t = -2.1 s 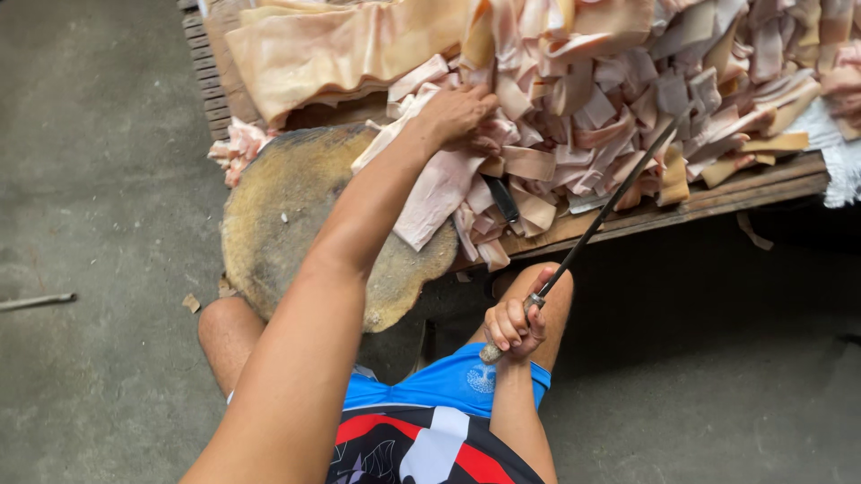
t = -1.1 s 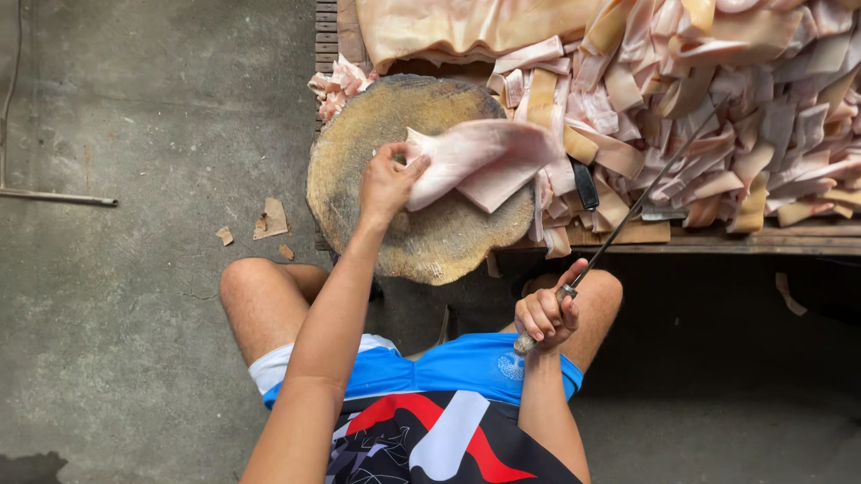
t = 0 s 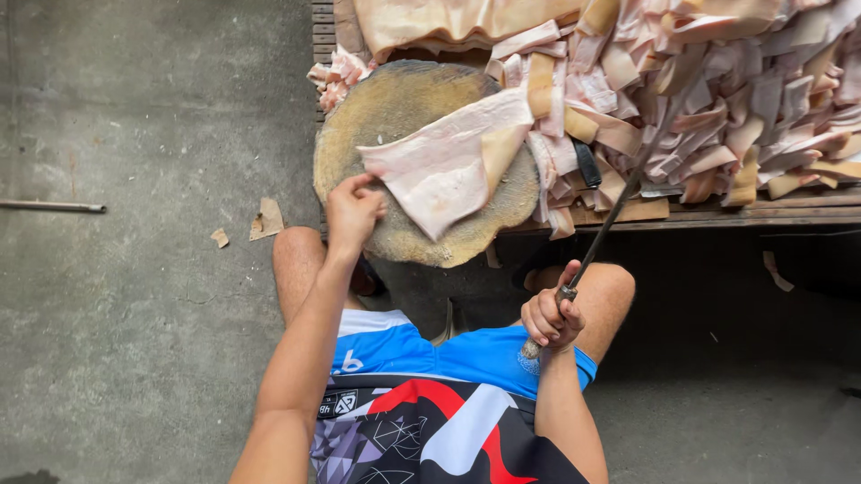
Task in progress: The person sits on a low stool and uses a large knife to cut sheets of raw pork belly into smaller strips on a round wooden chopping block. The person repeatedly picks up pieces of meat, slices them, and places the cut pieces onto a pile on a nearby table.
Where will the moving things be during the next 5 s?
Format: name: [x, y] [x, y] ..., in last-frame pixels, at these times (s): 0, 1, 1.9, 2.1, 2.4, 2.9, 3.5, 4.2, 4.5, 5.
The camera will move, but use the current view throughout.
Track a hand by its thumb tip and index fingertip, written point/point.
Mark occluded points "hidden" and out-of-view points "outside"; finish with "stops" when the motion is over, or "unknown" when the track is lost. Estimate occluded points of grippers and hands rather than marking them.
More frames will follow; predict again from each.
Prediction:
large machete knife: [616, 208] [438, 232] [440, 234] [426, 214] [423, 222] [478, 231] [520, 207] [450, 170] [468, 118] [457, 149]
short pork belly sheet: [451, 159] [469, 145] [472, 150] [473, 150] [472, 149] [457, 165] [474, 147] [401, 201] [402, 200] [393, 196]
small pork fat scrap: hidden hidden [378, 158] [377, 161] [377, 165] [316, 74] hidden hidden hidden hidden
left hand: [388, 186]/[377, 168] [375, 166]/[372, 159] [379, 165]/[380, 160] [376, 167]/[379, 159] [372, 166]/[376, 162] [340, 86]/[336, 65] [437, 152]/[427, 146] [346, 211]/[346, 200] [344, 214]/[339, 195] [338, 206]/[344, 197]
right hand: [566, 306]/[574, 262] [462, 318]/[464, 290] [464, 312]/[461, 293] [445, 289]/[442, 275] [447, 299]/[446, 277] [494, 321]/[494, 295] [520, 275]/[515, 253] [462, 263]/[470, 229] [488, 271]/[503, 227] [483, 248]/[488, 216]

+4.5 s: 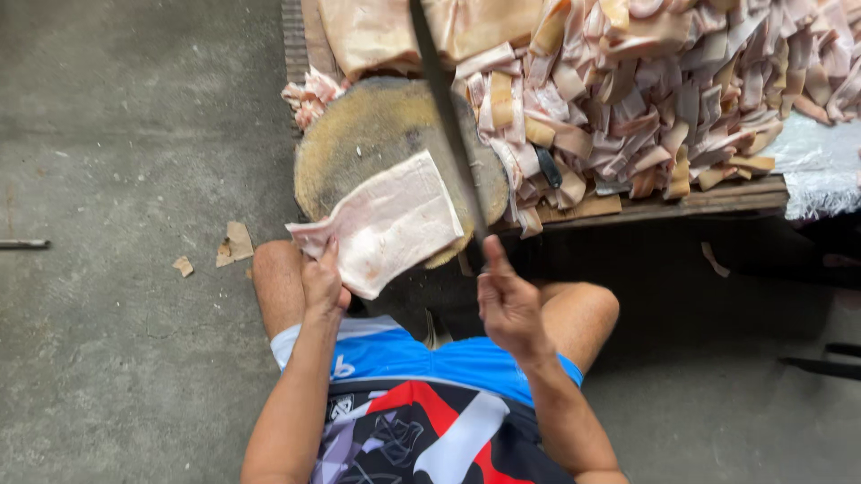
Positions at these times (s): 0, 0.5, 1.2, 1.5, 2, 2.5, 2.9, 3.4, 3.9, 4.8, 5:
large machete knife: [455, 141] [439, 171] [440, 131] [452, 147] [467, 169] [469, 144] [423, 205] [464, 185] [425, 177] [437, 181] [402, 197]
short pork belly sheet: [389, 222] [379, 219] [387, 207] [387, 209] [396, 205] [396, 202] [385, 214] stops
bunch of pork strips: hidden hidden hidden [450, 189] [450, 189] [450, 189] [450, 189] [487, 171] [465, 175] stops
left hand: [334, 237]/[328, 221] [326, 231]/[331, 222] [338, 214]/[328, 196] [338, 215]/[329, 201] [361, 201]/[357, 188] [353, 204]/[350, 194] [353, 205]/[345, 190] [401, 194]/[388, 183] [358, 212]/[350, 204] [354, 205]/[350, 200] [358, 202]/[355, 197]
right hand: [481, 277]/[493, 235] [469, 261]/[471, 230] [471, 272]/[479, 229] [452, 282]/[460, 254] [478, 258]/[488, 224] [486, 286]/[505, 249] [443, 286]/[446, 253] [478, 262]/[487, 226] [458, 278]/[464, 240] [460, 287]/[466, 252] [433, 285]/[434, 252]

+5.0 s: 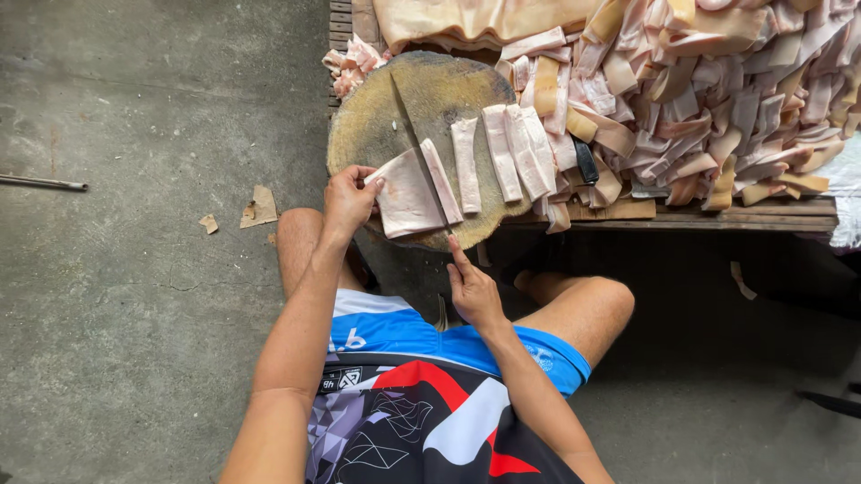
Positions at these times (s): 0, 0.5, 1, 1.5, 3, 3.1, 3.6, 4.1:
large machete knife: [426, 175] [483, 160] [567, 139] [443, 154] [633, 200] [628, 199] [580, 188] [672, 196]
bunch of pork strips: [509, 155] [509, 155] [509, 155] [509, 155] [507, 165] [500, 166] [473, 159] outside
left hand: [381, 178]/[378, 172] [377, 178]/[373, 175] [376, 185]/[370, 166] [374, 187]/[368, 169] [493, 213]/[520, 162] [452, 213]/[491, 178] [451, 200]/[474, 187] [564, 147]/[557, 100]
right hand: [449, 266]/[454, 233] [464, 271]/[469, 250] [512, 304]/[535, 267] [465, 253]/[470, 215] [588, 275]/[594, 243] [585, 275]/[591, 243] [548, 273]/[556, 242] [597, 288]/[608, 248]

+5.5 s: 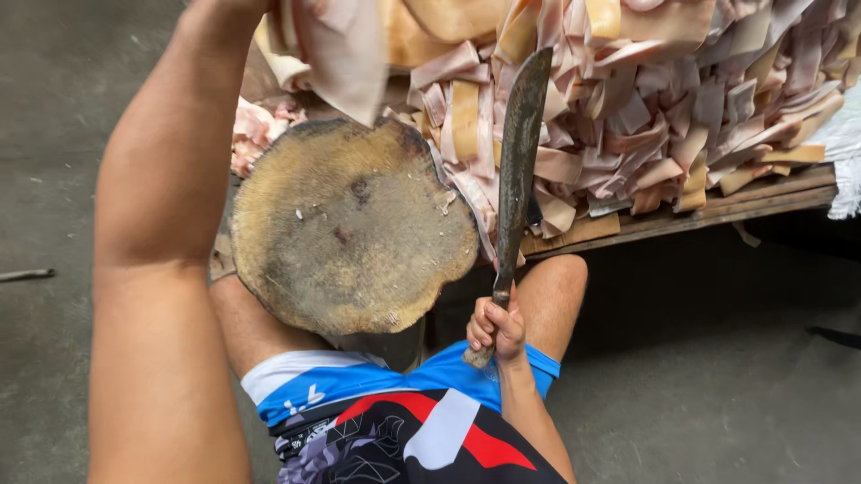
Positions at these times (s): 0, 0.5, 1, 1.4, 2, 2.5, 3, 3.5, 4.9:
large machete knife: [513, 202] [544, 213] [597, 284] [539, 218] [422, 222] [428, 221] [401, 229] [722, 217] [380, 245]
long pork belly sheet: [339, 54] [354, 114] [369, 172] [381, 217] [393, 197] [386, 200] [386, 209] [382, 205] [315, 244]
right hand: [491, 306]/[499, 262] [511, 315]/[517, 272] [565, 320]/[564, 314] [512, 322]/[535, 276] [441, 311]/[459, 262] [449, 317]/[464, 274] [449, 315]/[447, 284] [532, 385]/[568, 376] [428, 324]/[422, 302]

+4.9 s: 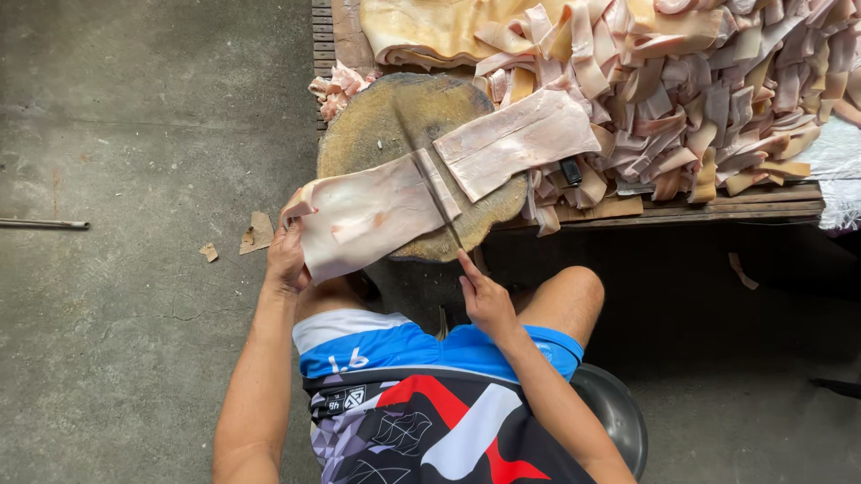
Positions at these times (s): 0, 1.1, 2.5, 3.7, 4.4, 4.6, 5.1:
large machete knife: [437, 202] [470, 167] [472, 148] [429, 203] [412, 202] [417, 212] [423, 174]
long pork belly sheet: [373, 212] [383, 213] [379, 219] [391, 217] [387, 214] [390, 225] [377, 221]
left hand: [299, 216]/[304, 195] [313, 209]/[319, 189] [324, 211]/[328, 195] [343, 202]/[347, 183] [348, 200]/[351, 192] [346, 206]/[349, 201] [338, 208]/[334, 203]
right hand: [465, 281]/[466, 251] [475, 289]/[481, 263] [493, 300]/[495, 273] [453, 279]/[455, 248] [439, 287]/[437, 256] [447, 287]/[446, 256] [458, 302]/[463, 272]

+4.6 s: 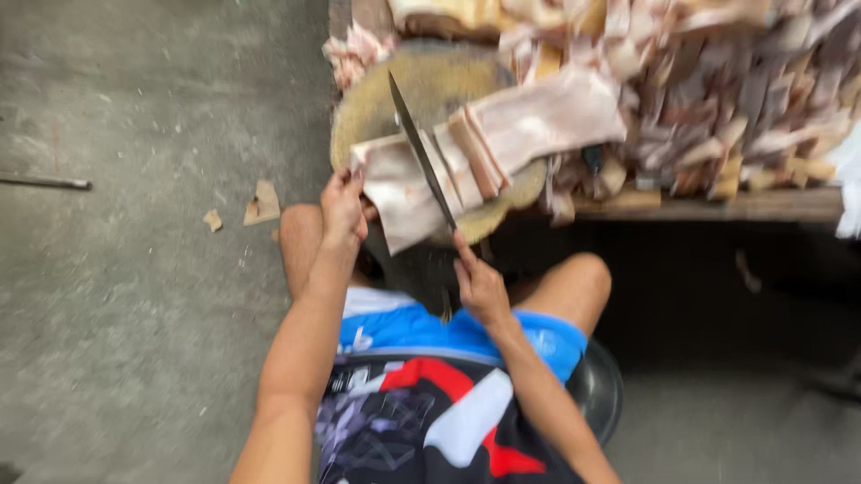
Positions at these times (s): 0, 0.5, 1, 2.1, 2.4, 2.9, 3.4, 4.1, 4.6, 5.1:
large machete knife: [432, 181] [445, 141] [492, 149] [657, 135] [442, 168] [432, 166] [619, 103] [478, 181] [591, 184] [545, 178]
long pork belly sheet: [401, 192] [387, 188] [426, 180] [422, 177] [413, 171] [425, 173] [425, 173] hidden hidden hidden
half sheet of pork belly: [549, 118] [549, 118] [582, 109] [562, 103] stops
bunch of pork strips: [471, 157] [471, 157] [506, 139] [484, 139] [484, 139] [484, 139] [484, 139] [464, 164] [467, 177] [456, 184]
left hand: [356, 169]/[359, 164] [347, 171]/[343, 165] [394, 152]/[392, 151] [409, 192]/[402, 191] [405, 192]/[401, 193] [397, 193]/[398, 194] [365, 197]/[374, 197] [426, 167]/[425, 159] [429, 213]/[494, 148] [432, 214]/[472, 160]
right hand: [456, 262]/[459, 230] [470, 278]/[479, 248] [501, 250]/[512, 214] [516, 304]/[535, 283] [464, 264]/[469, 230] [448, 263]/[455, 228] [491, 285]/[488, 266] [488, 265]/[502, 228] [558, 268]/[575, 241] [526, 261]/[545, 231]

